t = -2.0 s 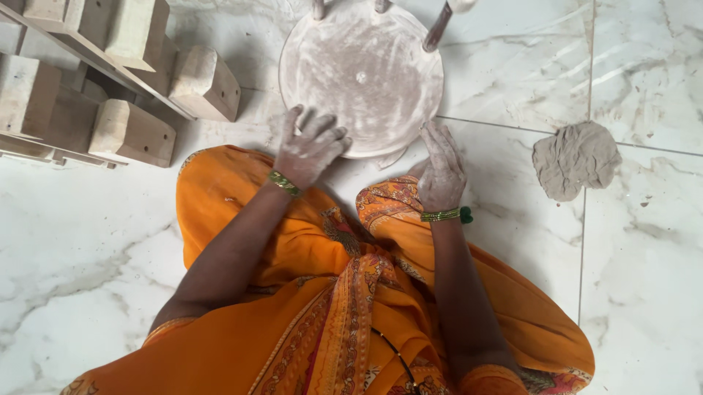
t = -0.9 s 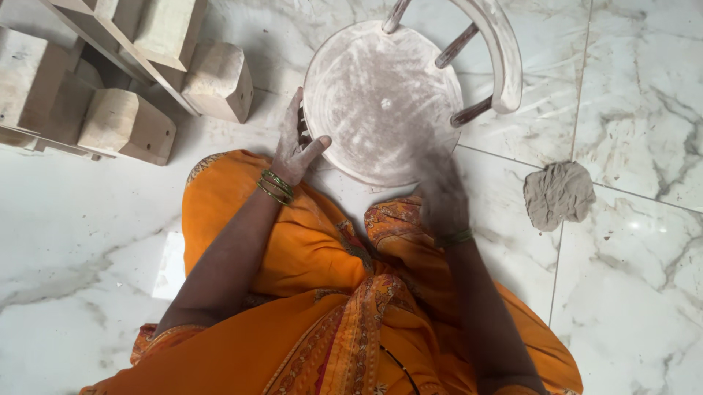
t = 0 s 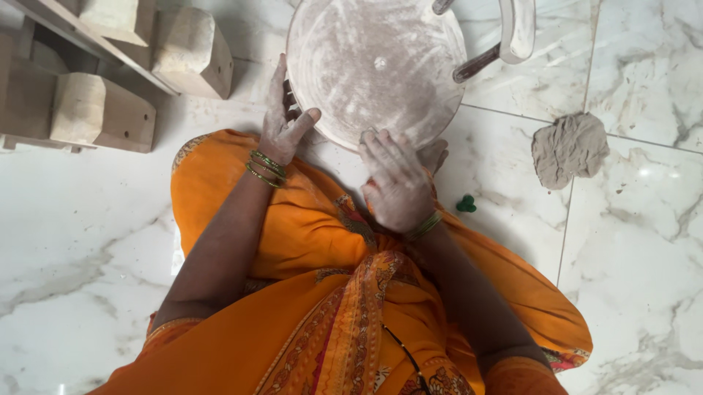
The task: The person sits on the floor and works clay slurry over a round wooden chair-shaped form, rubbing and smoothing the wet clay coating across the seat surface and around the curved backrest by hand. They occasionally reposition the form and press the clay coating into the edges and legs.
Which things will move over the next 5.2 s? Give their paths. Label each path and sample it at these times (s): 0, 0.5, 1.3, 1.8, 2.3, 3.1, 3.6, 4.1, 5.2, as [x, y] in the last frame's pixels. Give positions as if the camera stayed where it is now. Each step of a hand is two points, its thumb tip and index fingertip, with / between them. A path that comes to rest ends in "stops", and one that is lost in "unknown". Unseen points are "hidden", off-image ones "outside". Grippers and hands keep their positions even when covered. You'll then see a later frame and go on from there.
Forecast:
small round wooden chair with curved backrest: [382, 63] [382, 63] [386, 54] stops
right hand: [368, 181]/[372, 145] [328, 191]/[336, 143] [398, 89]/[409, 57] [355, 57]/[361, 24] [315, 75]/[318, 36] [405, 133]/[414, 105] [430, 122]/[432, 106] [429, 114]/[444, 88] [352, 58]/[394, 16]

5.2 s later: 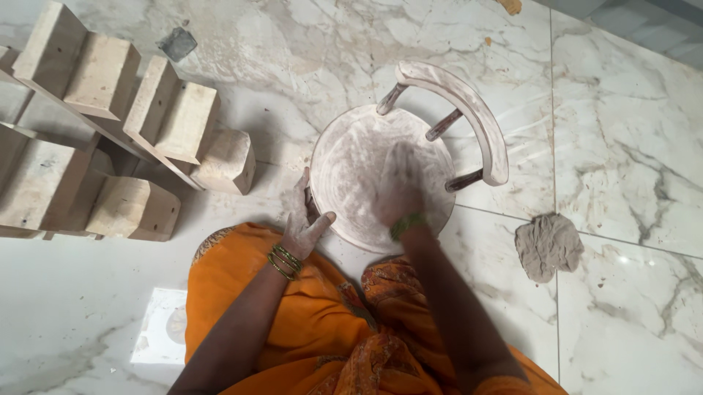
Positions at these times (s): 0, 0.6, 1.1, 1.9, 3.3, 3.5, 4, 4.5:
small round wooden chair with curved backrest: [388, 171] [390, 171] [388, 172] [388, 172] [397, 175] [396, 166] [400, 158] [401, 157]
small grey sandpaper piece: hidden hidden hidden hidden [419, 208] [424, 209] [402, 207] hidden
left hand: [333, 215]/[307, 170] [333, 215]/[306, 168] [283, 192]/[308, 169] [365, 244]/[338, 193] [380, 242]/[361, 199] [379, 235]/[364, 208] [386, 229]/[377, 190] [353, 176]/[314, 146]
right hand: [360, 173]/[396, 143] [317, 156]/[339, 117] [336, 266]/[344, 226] [378, 246]/[400, 214] [434, 221]/[416, 202] [440, 217]/[419, 199] [407, 206]/[396, 196] [380, 199]/[370, 189]

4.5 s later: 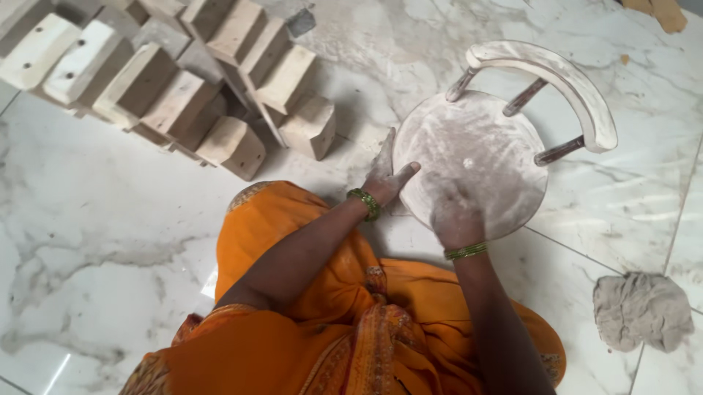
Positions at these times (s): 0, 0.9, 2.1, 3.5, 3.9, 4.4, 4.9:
small round wooden chair with curved backrest: [472, 159] [460, 173] [463, 172] [459, 179] [461, 177] [451, 173] [442, 168]
small grey sandpaper piece: hidden hidden hidden [439, 97] [534, 164] [523, 192] [531, 196]
left hand: [418, 167]/[390, 132] [420, 168]/[392, 130] [420, 168]/[396, 131] [419, 169]/[395, 127] [419, 173]/[393, 130] [405, 170]/[376, 121] [545, 175]/[530, 120]
right hand: [438, 196]/[431, 183] [567, 101]/[573, 108] [490, 82]/[487, 88] [453, 123]/[448, 103] [557, 171]/[554, 172] [520, 196]/[517, 192] [527, 204]/[526, 194]

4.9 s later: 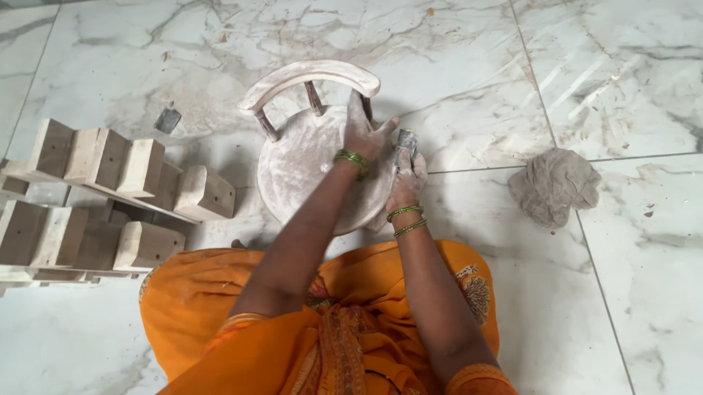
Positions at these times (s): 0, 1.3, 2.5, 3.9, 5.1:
small round wooden chair with curved backrest: [323, 162] [343, 168] [302, 150] [318, 161] [321, 156]
small grey sandpaper piece: [406, 144] [448, 140] [384, 153] hidden hidden
left hand: [396, 122]/[361, 88] [354, 216]/[361, 203] [291, 194]/[284, 179] [359, 213]/[347, 190] [378, 189]/[368, 170]
right hand: [405, 151]/[404, 144] [439, 144]/[447, 132] [384, 155]/[383, 158] [397, 186]/[403, 173] [386, 176]/[377, 139]

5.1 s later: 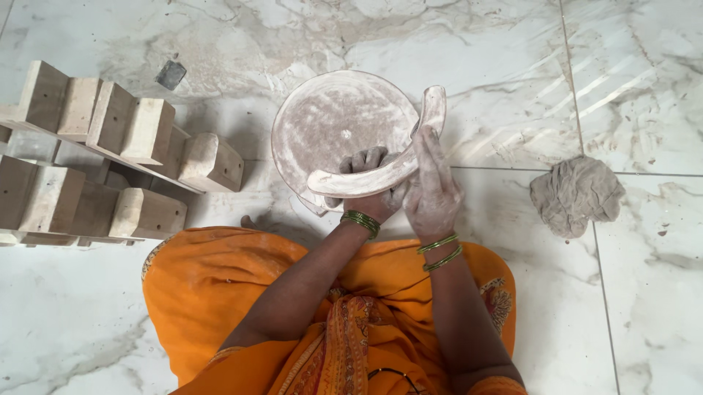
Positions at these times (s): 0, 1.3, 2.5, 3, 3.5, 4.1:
small grey sandpaper piece: hidden hidden [371, 210] [358, 202] [465, 122] [442, 121]
left hand: [407, 180]/[398, 158] [426, 159]/[410, 121] [407, 142]/[417, 125] [408, 143]/[412, 126] [380, 176]/[388, 160] [384, 173]/[392, 156]
right hand: [425, 170]/[425, 131] [434, 162]/[446, 122] [370, 208]/[377, 194] [362, 216]/[366, 199] [463, 123]/[469, 106] [443, 131]/[445, 118]

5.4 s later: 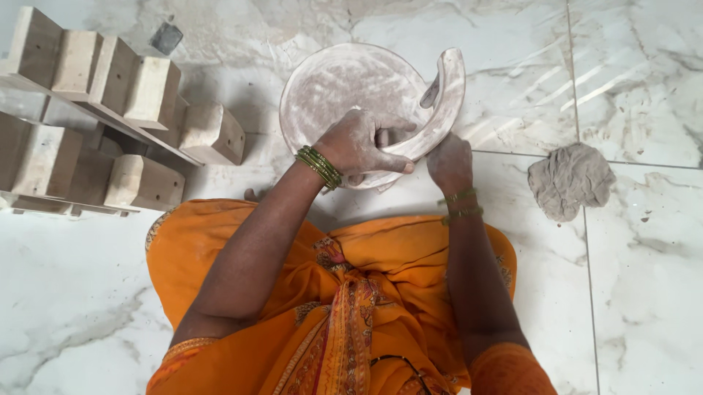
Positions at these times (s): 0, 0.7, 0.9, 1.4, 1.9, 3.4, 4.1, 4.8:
small grey sandpaper piece: hidden hidden hidden hidden hidden [451, 140] [440, 129] [440, 135]
left hand: [408, 172]/[411, 130] [415, 169]/[415, 131] [414, 169]/[415, 116] [465, 120]/[425, 76] [398, 195]/[374, 140] [303, 114]/[287, 116] [306, 139]/[290, 150] [298, 147]/[295, 155]
right hand: [430, 144]/[431, 140] [421, 171]/[426, 166] [433, 177]/[423, 167] [432, 194]/[428, 176] [428, 165]/[429, 166] [455, 161]/[447, 133] [445, 150]/[436, 117] [437, 150]/[443, 132]

